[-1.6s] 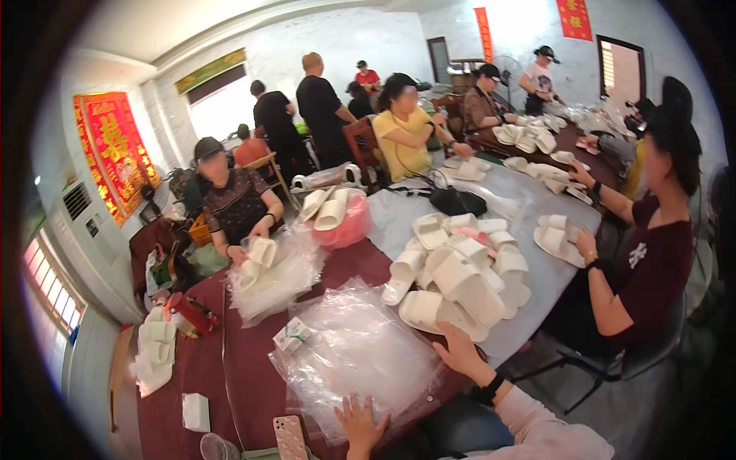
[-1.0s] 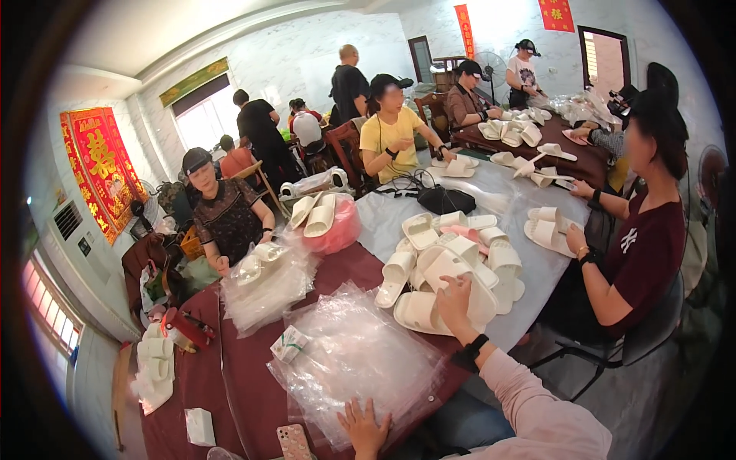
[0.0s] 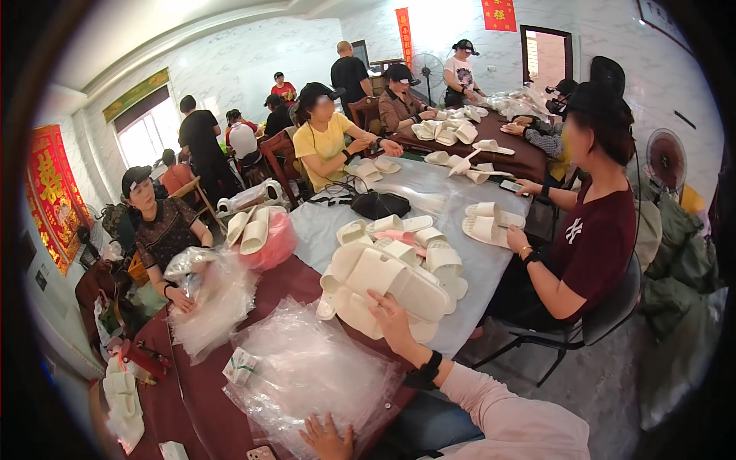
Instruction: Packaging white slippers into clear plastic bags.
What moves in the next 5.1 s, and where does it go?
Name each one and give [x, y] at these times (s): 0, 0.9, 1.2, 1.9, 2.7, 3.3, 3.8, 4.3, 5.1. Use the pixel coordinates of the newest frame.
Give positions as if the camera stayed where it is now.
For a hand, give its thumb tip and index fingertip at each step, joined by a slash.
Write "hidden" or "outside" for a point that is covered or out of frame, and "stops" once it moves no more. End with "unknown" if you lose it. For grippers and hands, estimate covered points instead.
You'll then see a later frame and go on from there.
pair of white slippers: [385, 287] [368, 359] [362, 364] [364, 361] [391, 399] [394, 425] [397, 416] [407, 412] [412, 388]
clear plastic bag: [313, 377] [313, 377] [313, 377] [313, 377] [296, 379] [300, 377] [292, 379] [291, 380] [283, 388]
left hand: [350, 426]/[328, 414] [353, 427]/[332, 414] [353, 426]/[332, 415] [353, 426]/[331, 414] [350, 425]/[333, 408] [346, 417]/[335, 404] [343, 409]/[338, 394] [348, 412]/[345, 399] [362, 417]/[358, 402]
right hand: [369, 308]/[369, 292] [357, 362]/[357, 338] [362, 369]/[357, 347] [361, 363]/[362, 357] [401, 395]/[386, 389] [399, 423]/[384, 418] [408, 417]/[395, 418] [409, 409]/[401, 405] [418, 393]/[409, 387]

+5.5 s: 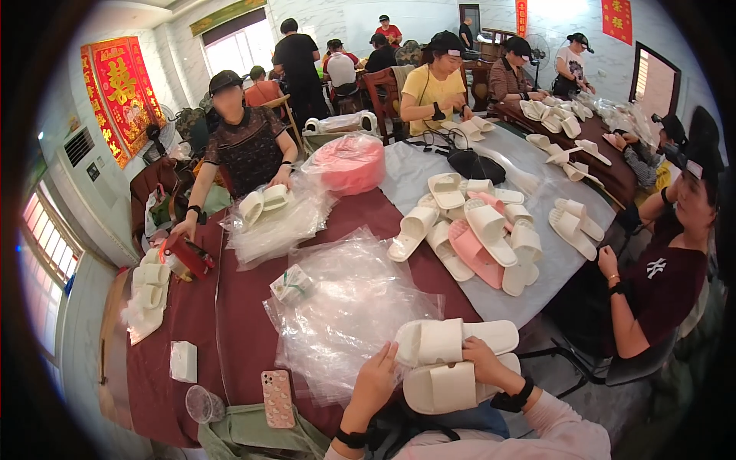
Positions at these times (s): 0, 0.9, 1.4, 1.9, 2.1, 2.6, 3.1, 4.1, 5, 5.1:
pair of white slippers: [454, 363] [447, 358] [437, 355] [432, 356] [431, 357] [435, 362] [427, 367] [429, 347] [420, 329] [417, 328]
clear plastic bag: [354, 320] [371, 317] [367, 312] [363, 313] [361, 312] [362, 313] [360, 312] [367, 308] [375, 304] [374, 304]
left hand: [397, 365]/[399, 346] [413, 377]/[415, 355] [428, 379]/[429, 358] [385, 365]/[377, 358] [377, 366]/[369, 362] [377, 370]/[378, 356] [361, 360]/[354, 354] [384, 363]/[386, 348] [404, 368]/[386, 345] [402, 366]/[385, 345]
right hand: [457, 367]/[452, 359] [440, 361]/[444, 349] [429, 363]/[436, 351] [430, 368]/[430, 356] [427, 369]/[430, 356] [436, 367]/[437, 355] [432, 365]/[429, 351] [434, 348]/[437, 338] [431, 333]/[435, 314] [428, 337]/[433, 316]

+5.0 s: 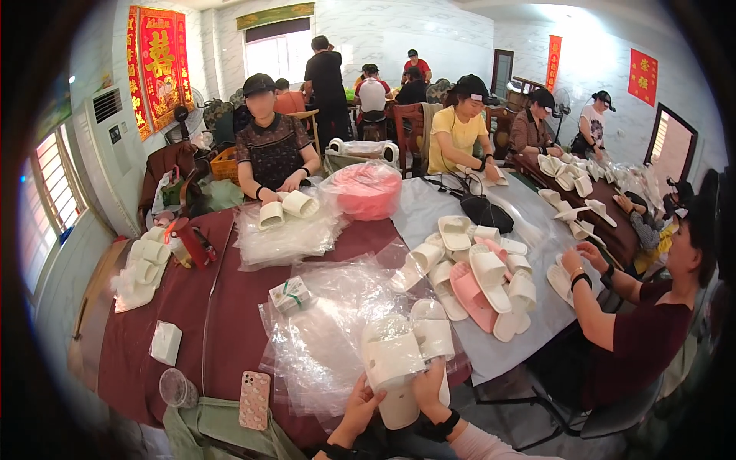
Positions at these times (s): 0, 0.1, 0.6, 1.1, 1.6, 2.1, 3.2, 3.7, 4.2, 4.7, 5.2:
pair of white slippers: [407, 359] [405, 357] [404, 356] [397, 358] [392, 345] [393, 348] [392, 332] [393, 333] [388, 327] stops
clear plastic bag: [368, 328] [367, 328] [372, 328] [369, 334] [375, 332] [379, 335] [383, 334] [388, 339] [384, 332] stops
left hand: [385, 393]/[371, 369] [383, 391]/[370, 369] [379, 391]/[358, 369] [380, 392]/[355, 368] [370, 391]/[362, 375] [375, 395]/[350, 375] [378, 396]/[360, 374] [379, 399]/[364, 376] [372, 397]/[370, 388] [367, 395]/[363, 393] [368, 395]/[363, 395]
right hand: [417, 364]/[424, 347] [414, 368]/[422, 349] [406, 368]/[413, 359] [395, 413]/[387, 386] [383, 393]/[379, 375] [416, 405]/[415, 370] [427, 360]/[434, 350] [397, 390]/[403, 385] [383, 379]/[393, 378] [386, 379]/[386, 377] [383, 382]/[382, 377]

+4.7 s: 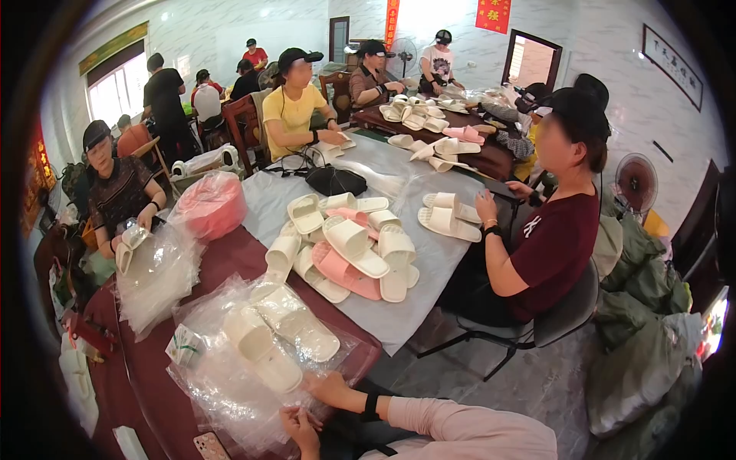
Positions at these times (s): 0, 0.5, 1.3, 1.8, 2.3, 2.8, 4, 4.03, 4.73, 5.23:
pair of white slippers: [278, 336] [278, 336] [278, 336] [278, 336] [278, 336] [278, 336] [293, 355] [294, 355] [298, 360] [298, 360]
clear plastic bag: [278, 342] [278, 344] [276, 345] [278, 345] [279, 344] [279, 345] [295, 360] [296, 360] stops
left hand: [300, 410]/[296, 410] [301, 410]/[297, 411] [298, 410]/[297, 413] [299, 410]/[297, 413] [299, 410]/[298, 413] [298, 409]/[297, 412] [308, 416]/[302, 424] [309, 417]/[303, 424] [324, 422]/[315, 429] [322, 422]/[313, 429]
right hand: [309, 386]/[307, 384] [309, 389]/[306, 385] [305, 391]/[308, 386] [303, 390]/[309, 383] [304, 389]/[310, 382] [303, 390]/[309, 381] [322, 412]/[298, 370] [322, 407]/[301, 366] [326, 393]/[308, 378] [323, 392]/[307, 378]

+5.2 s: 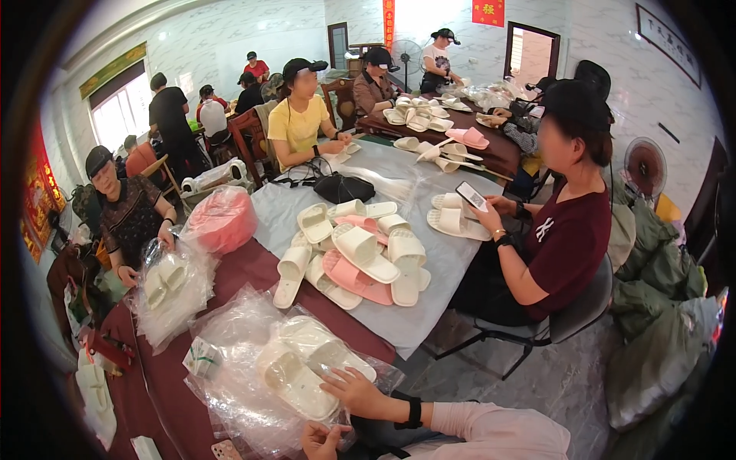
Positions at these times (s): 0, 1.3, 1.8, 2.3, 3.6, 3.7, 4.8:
pair of white slippers: [314, 367] [303, 357] [263, 410] [246, 454] hidden hidden hidden
clear plastic bag: [316, 370] [310, 360] [269, 413] [253, 452] hidden hidden hidden
left hand: [338, 426]/[328, 434] outside outside outside outside outside outside
right hand: [340, 398]/[323, 384] [347, 377]/[331, 361] [325, 400]/[315, 392] [286, 448]/[271, 434] unknown

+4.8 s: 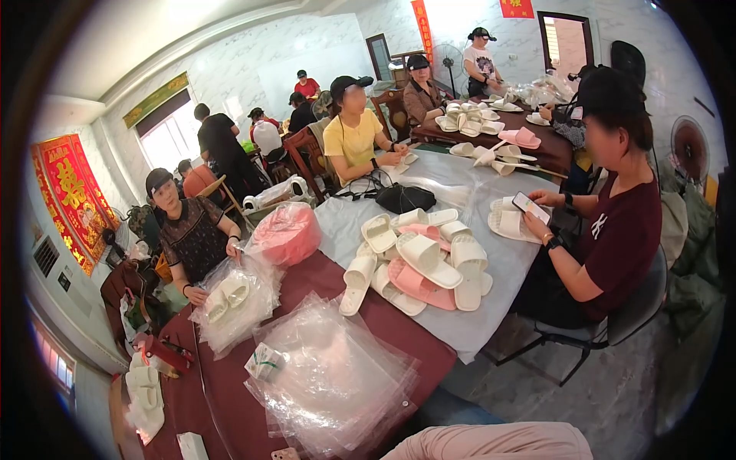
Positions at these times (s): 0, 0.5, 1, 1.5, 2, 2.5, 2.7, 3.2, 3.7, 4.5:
phone in pink patterned case: [285, 454] [285, 454] [285, 454] [285, 454] [285, 454] [285, 454] [285, 454] [285, 454] outside outside
left hand: outside outside outside outside outside outside [356, 457]/[354, 458] [355, 455]/[352, 452] outside/[291, 458] outside

